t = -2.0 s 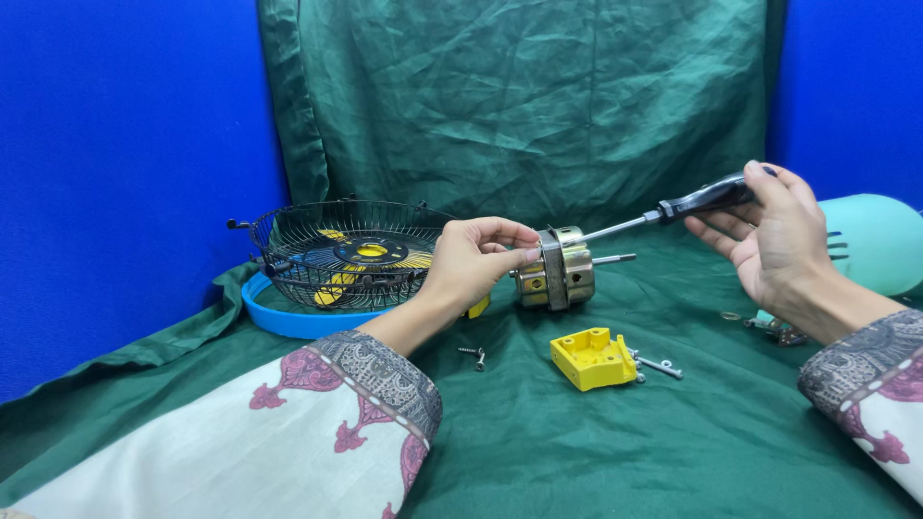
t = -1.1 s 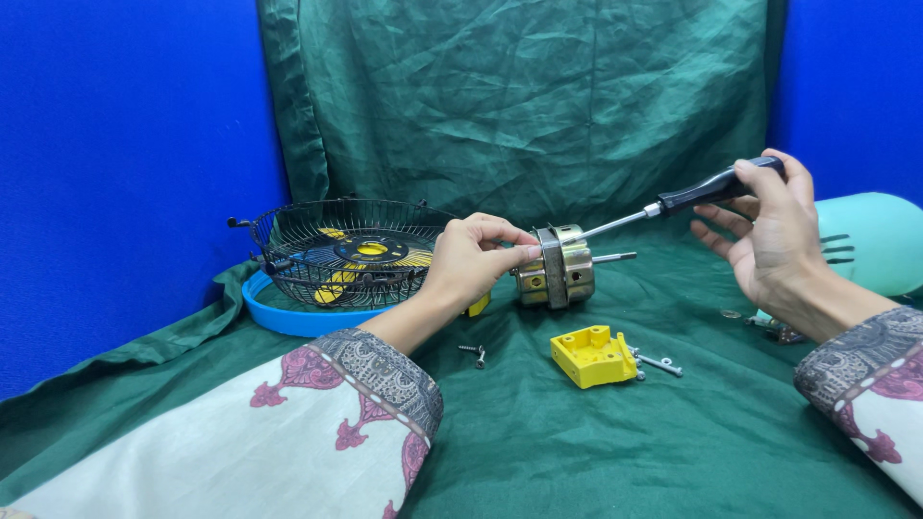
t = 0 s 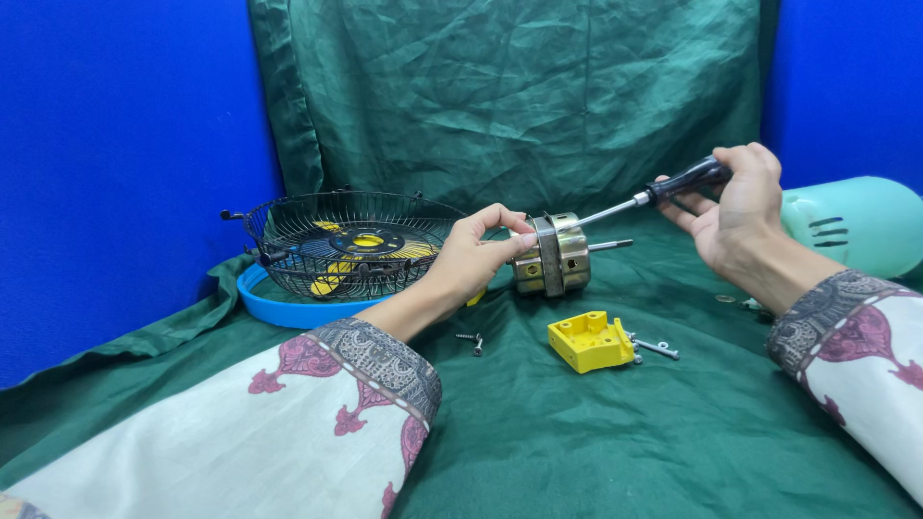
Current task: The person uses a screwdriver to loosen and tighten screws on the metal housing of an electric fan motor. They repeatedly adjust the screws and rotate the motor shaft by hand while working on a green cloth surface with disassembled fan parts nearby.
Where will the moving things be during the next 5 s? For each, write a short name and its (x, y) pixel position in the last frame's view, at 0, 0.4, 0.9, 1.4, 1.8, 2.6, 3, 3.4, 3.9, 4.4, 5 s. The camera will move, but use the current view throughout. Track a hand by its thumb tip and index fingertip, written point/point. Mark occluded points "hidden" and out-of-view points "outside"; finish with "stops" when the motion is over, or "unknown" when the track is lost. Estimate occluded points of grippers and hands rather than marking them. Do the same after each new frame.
black-handled screwdriver: (666, 189) (669, 166) (670, 171) (669, 173) (672, 175) (677, 172) (673, 180) (679, 175) (682, 188) (676, 186) (676, 181)
left hand: (534, 238)/(530, 235) (532, 237)/(530, 234) (532, 239)/(530, 235) (532, 239)/(530, 236) (531, 237)/(528, 234) (528, 239)/(524, 235) (539, 276)/(521, 240) (559, 265)/(528, 230) stops
right hand: (718, 149)/(722, 158) (702, 135)/(763, 107) (703, 136)/(765, 117) (724, 143)/(770, 112) (721, 133)/(771, 111) (722, 127)/(772, 102) (723, 139)/(764, 117) (745, 132)/(773, 109) (725, 148)/(764, 146) (742, 137)/(743, 142) (770, 133)/(758, 150)

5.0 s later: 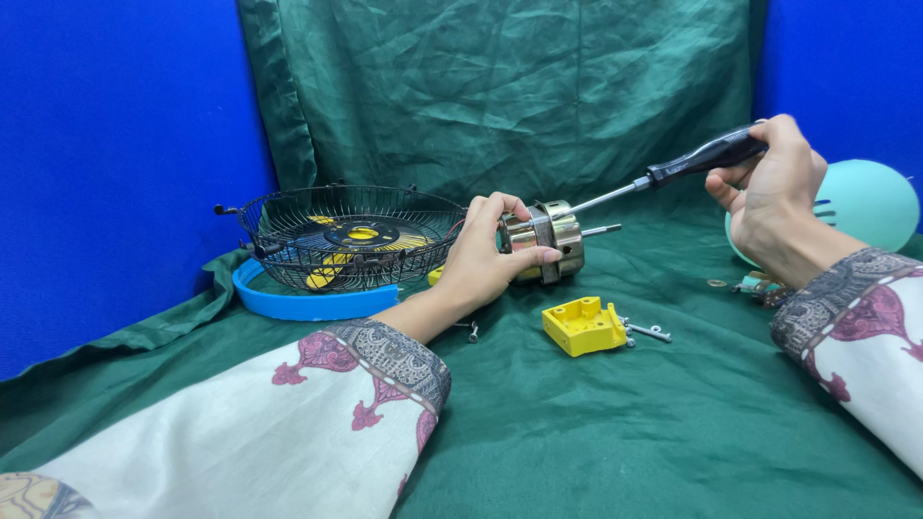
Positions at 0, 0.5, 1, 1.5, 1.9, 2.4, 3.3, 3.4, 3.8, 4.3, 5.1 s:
left hand: (556, 257)/(522, 217) (555, 259)/(522, 221) (555, 261)/(523, 222) (555, 262)/(522, 222) (553, 263)/(521, 224) (553, 260)/(519, 220) (558, 261)/(522, 212) (562, 266)/(525, 212) (548, 254)/(516, 204) (545, 259)/(501, 201) (575, 257)/(555, 219)
right hand: (762, 121)/(750, 138) (764, 121)/(741, 135) (767, 122)/(763, 102) (745, 124)/(736, 124) (749, 119)/(763, 124) (760, 110)/(756, 92) (729, 122)/(742, 121) (737, 130)/(748, 120) (718, 119)/(749, 128) (731, 122)/(759, 130) (751, 114)/(743, 104)

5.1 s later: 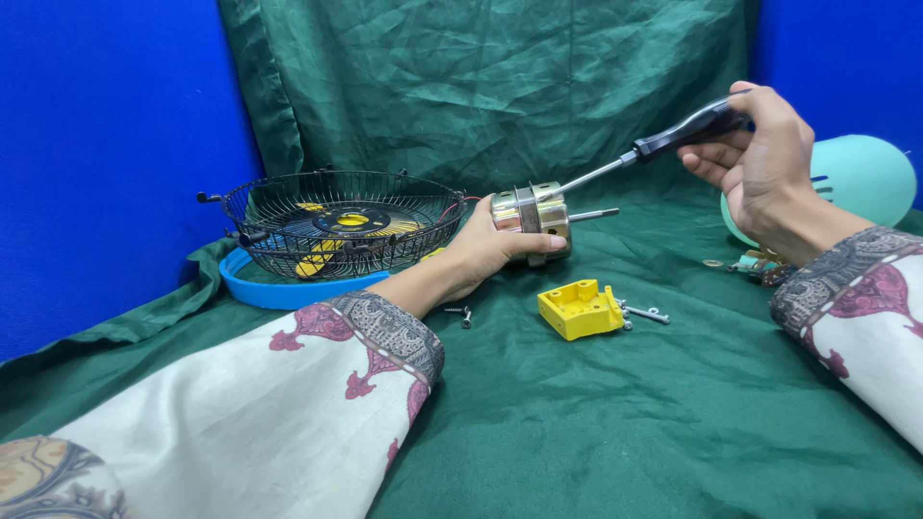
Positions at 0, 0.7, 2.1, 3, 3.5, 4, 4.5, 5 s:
black-handled screwdriver: (656, 146) (657, 146) (663, 163) (691, 139) (693, 167) (679, 268) (642, 292) (642, 292)
metal fan motor: (529, 223) (530, 224) (530, 228) (538, 203) (544, 235) (549, 238) (537, 239) (537, 239)
left hand: (568, 242)/(549, 205) (556, 254)/(494, 179) (561, 265)/(508, 192) (545, 143)/(552, 215) (561, 178)/(550, 245) (564, 181)/(547, 227) (574, 188)/(590, 181) (525, 171)/(520, 177)
right hand: (744, 95)/(736, 85) (729, 90)/(738, 79) (715, 123)/(756, 134) (761, 107)/(749, 126) (726, 108)/(724, 133) (616, 226)/(642, 214) (611, 261)/(612, 260) (613, 309)/(612, 308)

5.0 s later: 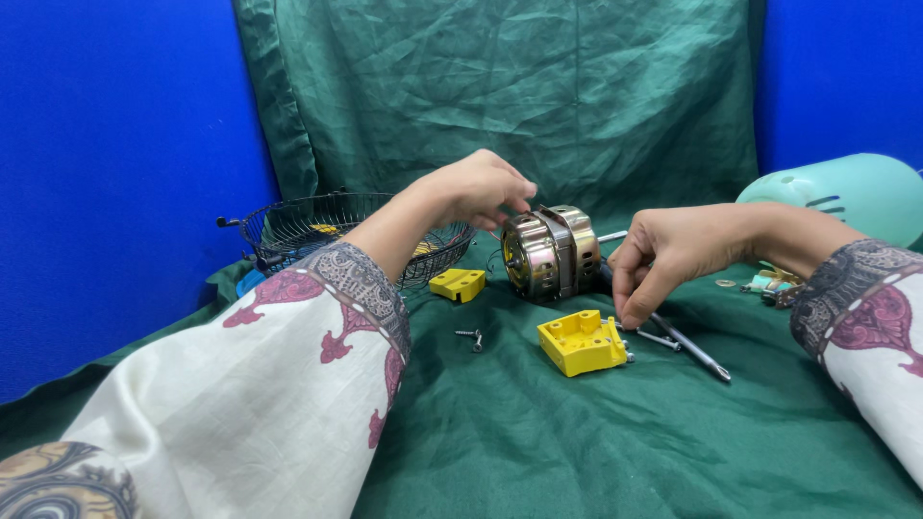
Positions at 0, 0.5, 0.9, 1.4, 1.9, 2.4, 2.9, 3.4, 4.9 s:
left hand: (539, 191)/(534, 196) (567, 260)/(516, 180) (573, 260)/(563, 211) (559, 280)/(560, 212) (566, 282)/(566, 208) (588, 271)/(567, 205) (551, 299)/(592, 219) (578, 291)/(593, 216) (595, 294)/(593, 216)
right hand: (630, 327)/(629, 326) (625, 327)/(616, 317) (629, 285)/(628, 283) (609, 229)/(596, 219) (607, 227)/(597, 219) (601, 218)/(601, 186) (598, 313)/(590, 309) (602, 312)/(594, 307) (598, 237)/(587, 227)

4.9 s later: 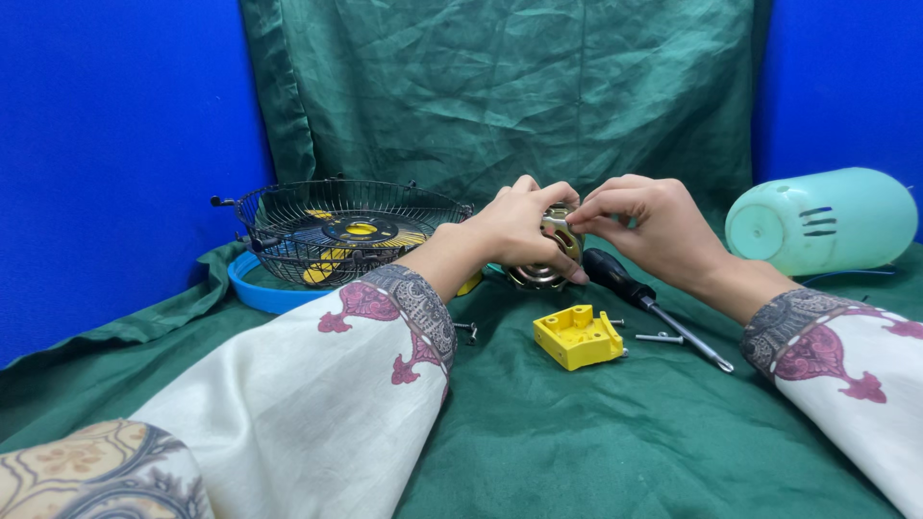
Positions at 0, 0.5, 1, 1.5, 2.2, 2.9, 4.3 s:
right hand: (583, 228)/(573, 217) (584, 222)/(576, 213) (585, 224)/(575, 213) (585, 235)/(574, 216) (583, 236)/(575, 219) (584, 237)/(568, 218) (591, 263)/(558, 225)

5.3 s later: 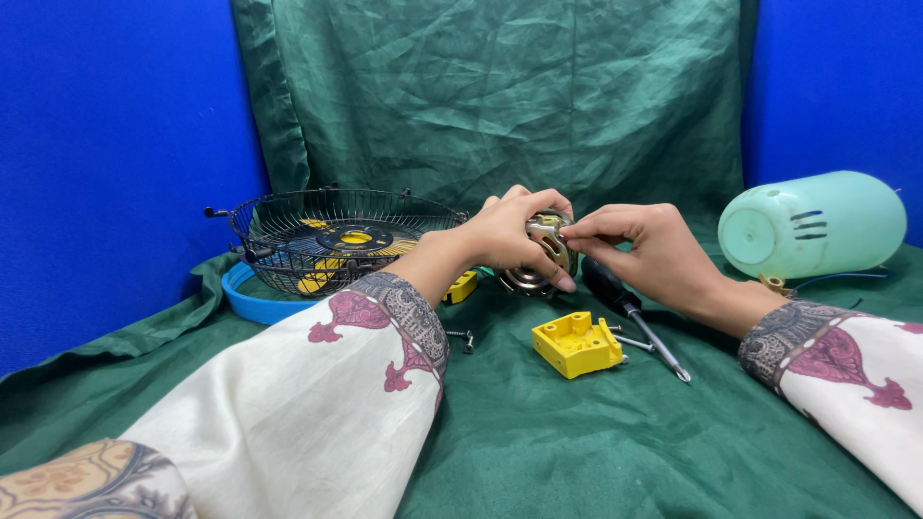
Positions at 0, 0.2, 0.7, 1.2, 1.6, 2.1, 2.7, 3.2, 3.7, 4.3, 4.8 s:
right hand: (580, 247)/(567, 231) (589, 245)/(578, 234) (594, 299)/(581, 290) (584, 312)/(575, 311) (589, 250)/(585, 248) (580, 226)/(573, 221) (576, 240)/(563, 227) (574, 232)/(566, 226) (576, 231)/(568, 216) (578, 242)/(567, 226) (573, 239)/(564, 221)

